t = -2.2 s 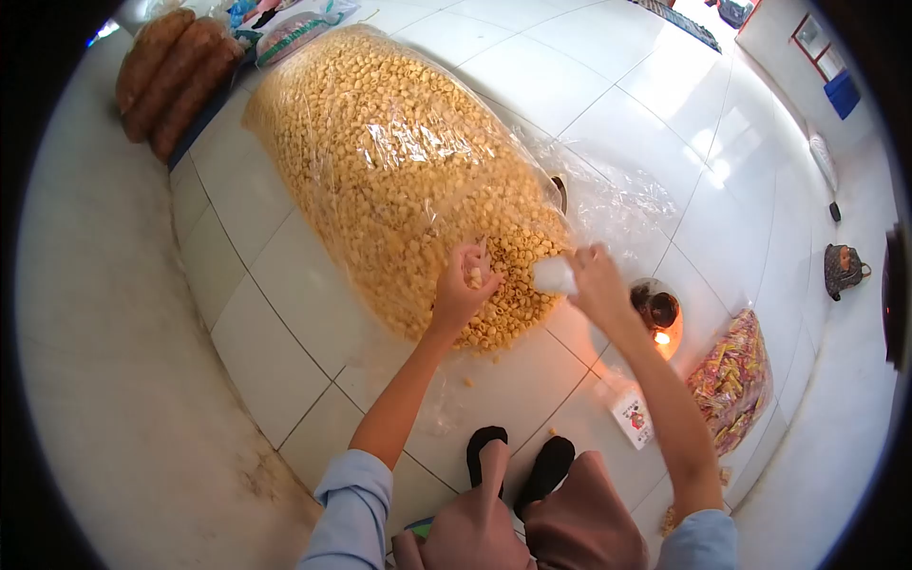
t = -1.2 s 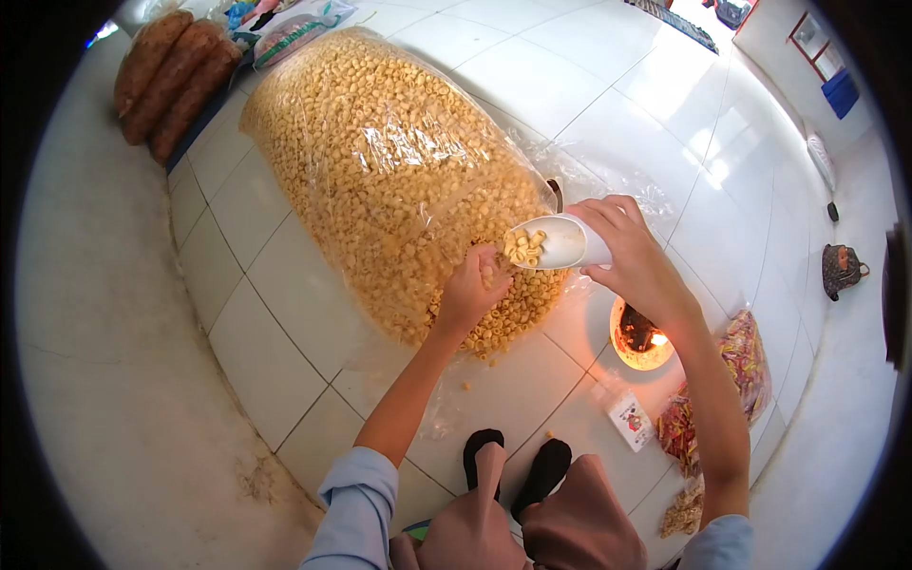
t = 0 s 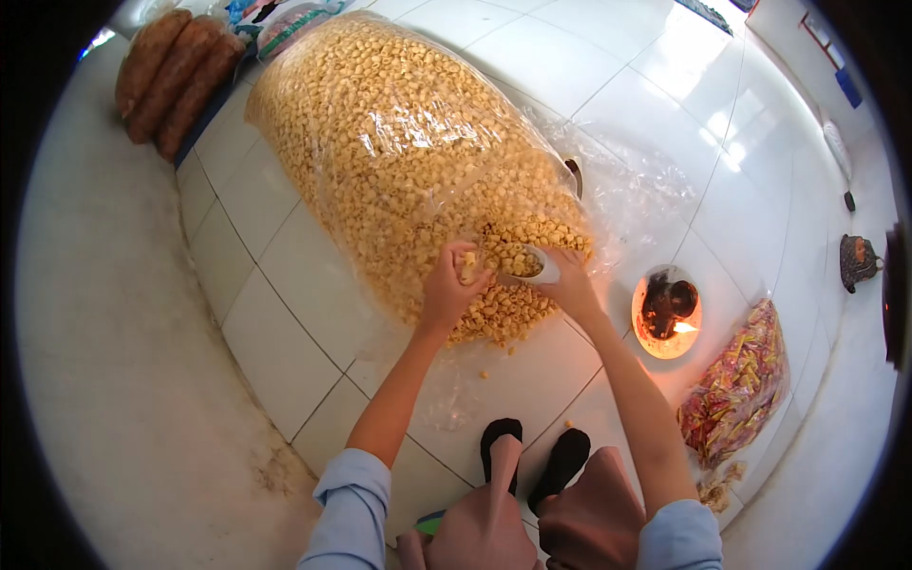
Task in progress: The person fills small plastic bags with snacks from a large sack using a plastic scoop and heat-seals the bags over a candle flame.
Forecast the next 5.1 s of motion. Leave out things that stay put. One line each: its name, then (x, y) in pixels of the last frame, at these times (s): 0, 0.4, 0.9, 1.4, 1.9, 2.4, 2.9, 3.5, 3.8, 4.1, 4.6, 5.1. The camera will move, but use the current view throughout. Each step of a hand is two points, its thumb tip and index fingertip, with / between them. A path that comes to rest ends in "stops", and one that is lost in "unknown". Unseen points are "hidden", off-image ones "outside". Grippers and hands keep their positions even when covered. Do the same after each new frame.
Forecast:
white plastic scoop: (530, 265) (564, 217) (556, 218) (572, 211) (520, 280) (528, 282) stops
small clear bag of snacks: (469, 266) (497, 253) (497, 247) (490, 241) (485, 241) (511, 240) (524, 249) (516, 294) (508, 295) (506, 290) (506, 281) (563, 286)
left hand: (487, 270)/(464, 247) (512, 266)/(491, 236) (513, 260)/(486, 229) (510, 259)/(476, 228) (509, 256)/(466, 216) (531, 257)/(492, 210) (508, 193)/(507, 189) (514, 260)/(515, 267) (504, 251)/(507, 259) (501, 247)/(498, 259) (499, 246)/(502, 250) (563, 232)/(565, 221)
right hand: (539, 291)/(542, 247) (591, 245)/(582, 186) (590, 241)/(569, 190) (597, 241)/(588, 187) (516, 269)/(535, 226) (517, 233)/(526, 218) (537, 224)/(545, 202) (525, 262)/(524, 266) (519, 256)/(517, 261) (515, 259)/(512, 267) (521, 252)/(520, 249) (592, 246)/(591, 239)

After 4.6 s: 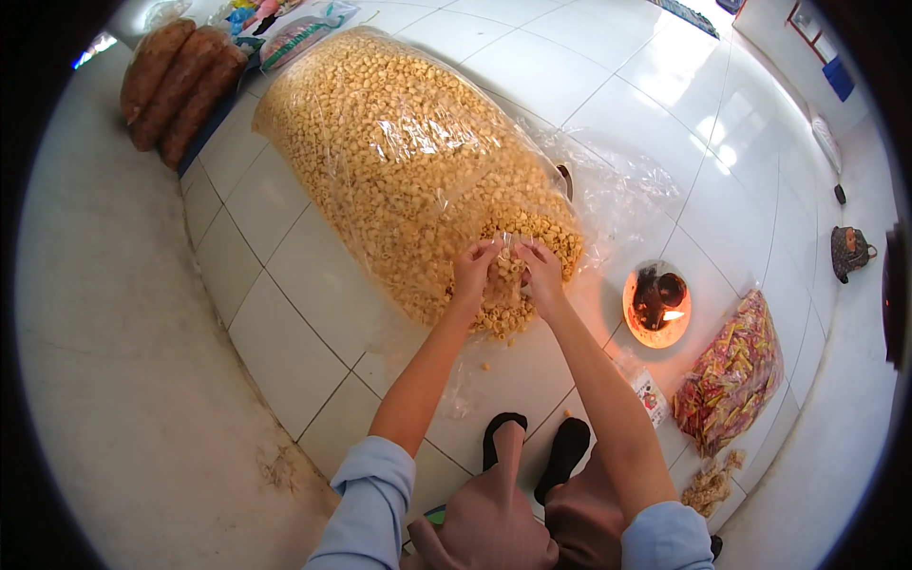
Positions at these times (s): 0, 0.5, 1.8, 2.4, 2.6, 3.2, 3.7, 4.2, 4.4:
small clear bag of snacks: (504, 274) (554, 267) (699, 413) (690, 412) (693, 413) (694, 406) (722, 413) (766, 432) (772, 438)
red and yellow seasoning sachet: hidden hidden hidden hidden hidden (710, 403) (776, 419) (808, 447) (812, 459)
left hand: (498, 241)/(500, 246) (552, 220)/(554, 211) (702, 428)/(702, 408) (692, 429)/(693, 405) (695, 430)/(695, 408) (697, 425)/(696, 404) (723, 430)/(724, 408) (762, 448)/(775, 418) (767, 458)/(783, 423)
right hand: (517, 247)/(517, 244) (577, 230)/(576, 226) (728, 417)/(729, 415) (709, 401)/(720, 397) (708, 397)/(723, 392) (708, 409)/(715, 400) (782, 421)/(785, 414) (810, 452)/(818, 445) (812, 465)/(819, 460)

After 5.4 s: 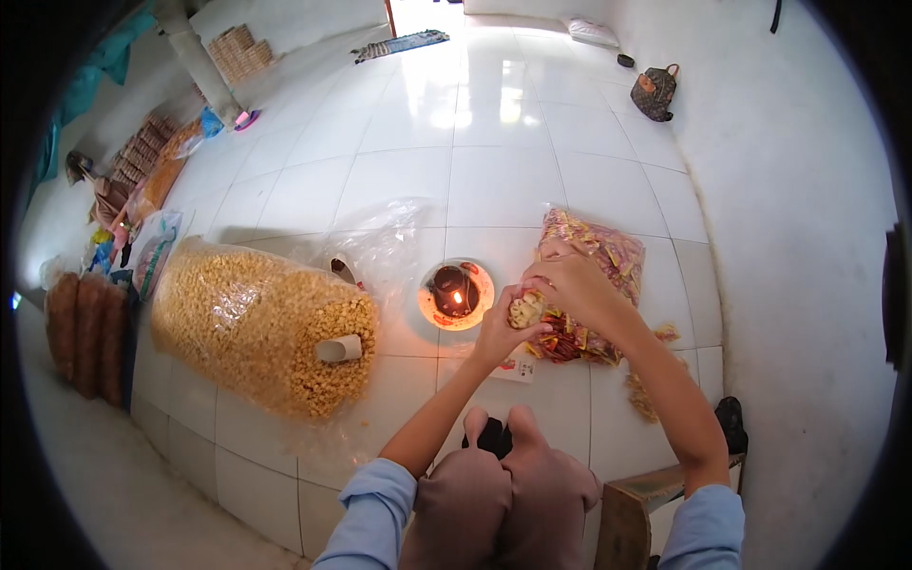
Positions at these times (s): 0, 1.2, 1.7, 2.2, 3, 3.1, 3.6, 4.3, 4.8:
small clear bag of snacks: (526, 309) (504, 292) (468, 290) (449, 296) (431, 319) (433, 319) (429, 318) (436, 321) (435, 309)
left hand: (550, 328)/(527, 290) (504, 263)/(504, 262) (461, 259)/(457, 266) (436, 257)/(437, 256) (423, 291)/(424, 292) (420, 294)/(422, 295) (414, 295)/(413, 296) (421, 298)/(414, 298) (423, 306)/(420, 295)
right hand: (534, 288)/(535, 285) (500, 309)/(508, 289) (462, 304)/(467, 276) (455, 255)/(455, 254) (440, 290)/(441, 289) (442, 291)/(442, 287) (442, 295)/(444, 293) (452, 300)/(456, 293) (451, 304)/(451, 291)

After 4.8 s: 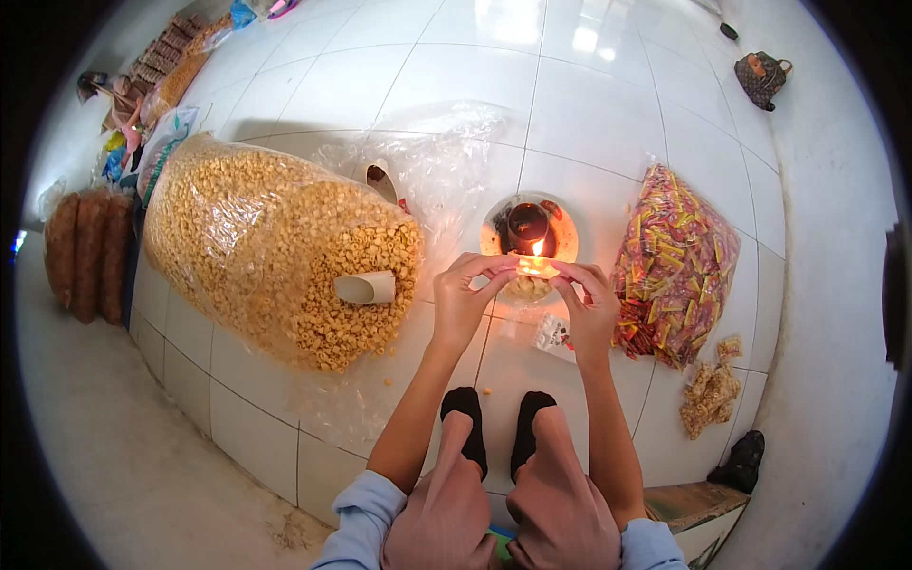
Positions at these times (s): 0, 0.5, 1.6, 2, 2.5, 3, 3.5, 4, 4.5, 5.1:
small clear bag of snacks: (529, 285) (526, 299) (546, 312) (550, 301) (548, 289) (540, 290) (531, 292) (519, 319) (528, 320) (543, 301)
left hand: (511, 275)/(511, 259) (503, 278)/(504, 271) (535, 278)/(533, 279) (531, 266)/(527, 267) (525, 260)/(526, 263) (515, 260)/(518, 262) (508, 260)/(509, 263) (503, 287)/(501, 288) (513, 285)/(511, 286) (522, 272)/(523, 275)
right hand: (553, 282)/(558, 263) (553, 282)/(555, 278) (561, 277)/(559, 277) (562, 265)/(559, 264) (559, 254)/(556, 256) (552, 255)/(548, 256) (541, 259)/(537, 259) (517, 282)/(516, 288) (555, 281)/(545, 284) (554, 269)/(552, 265)

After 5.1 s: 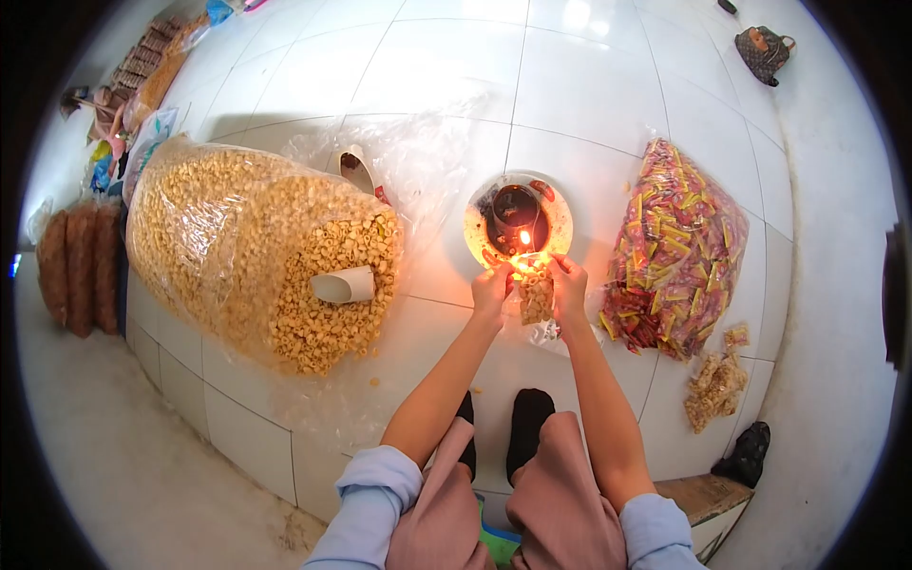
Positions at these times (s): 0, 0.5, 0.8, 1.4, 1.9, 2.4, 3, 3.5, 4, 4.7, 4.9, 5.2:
small clear bag of snacks: (534, 294) (532, 289) (532, 281) (544, 279) (564, 328) (615, 355) (830, 441) (727, 400) (710, 398) stops
small empty clear plastic bag: hidden hidden hidden hidden hidden hidden hidden hidden hidden (559, 347) (551, 343) (511, 311)
left hand: (510, 263)/(511, 265) (502, 258)/(504, 258) (502, 252)/(505, 250) (521, 252)/(521, 254) (549, 294)/(548, 298) (607, 332)/(590, 297) unknown
right hand: (546, 258)/(543, 254) (543, 250)/(543, 248) (546, 245)/(545, 242) (560, 243)/(559, 244) (578, 292)/(577, 288) (662, 330)/(659, 315) unknown

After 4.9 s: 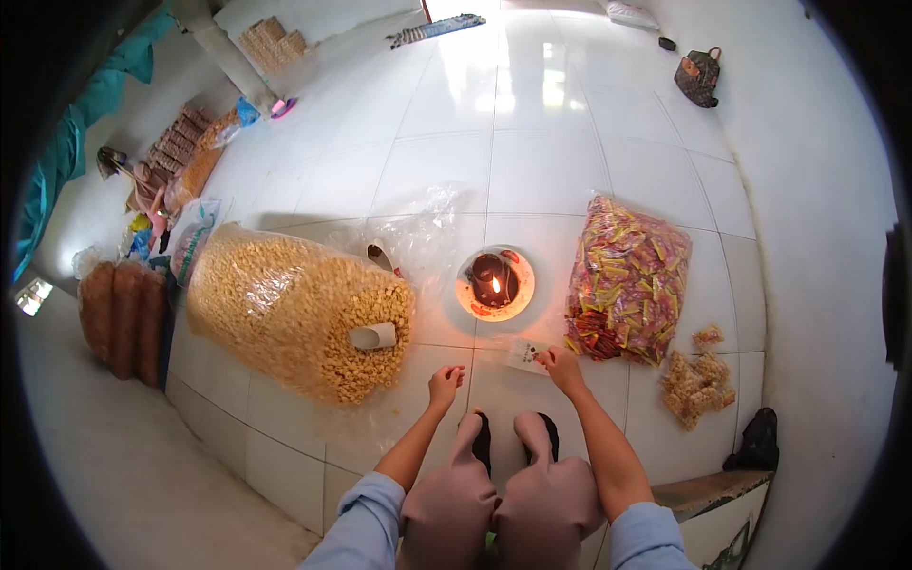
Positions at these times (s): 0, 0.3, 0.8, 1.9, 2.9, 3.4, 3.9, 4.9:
small empty clear plastic bag: (519, 353) (493, 342) (489, 341) (423, 267) (442, 293) (441, 305) (439, 306) (422, 302)
left hand: (458, 367)/(463, 366) (478, 345)/(478, 341) (475, 338)/(475, 342) (427, 270)/(394, 217) (440, 286)/(435, 276) (428, 302)/(422, 292) (428, 312)/(427, 293) (401, 319)/(376, 262)
right hand: (544, 349)/(548, 358) (504, 346)/(511, 347) (499, 348)/(510, 345) (461, 248)/(452, 238) (462, 281)/(472, 275) (497, 276)/(487, 276) (483, 295)/(469, 280) (490, 281)/(485, 266)

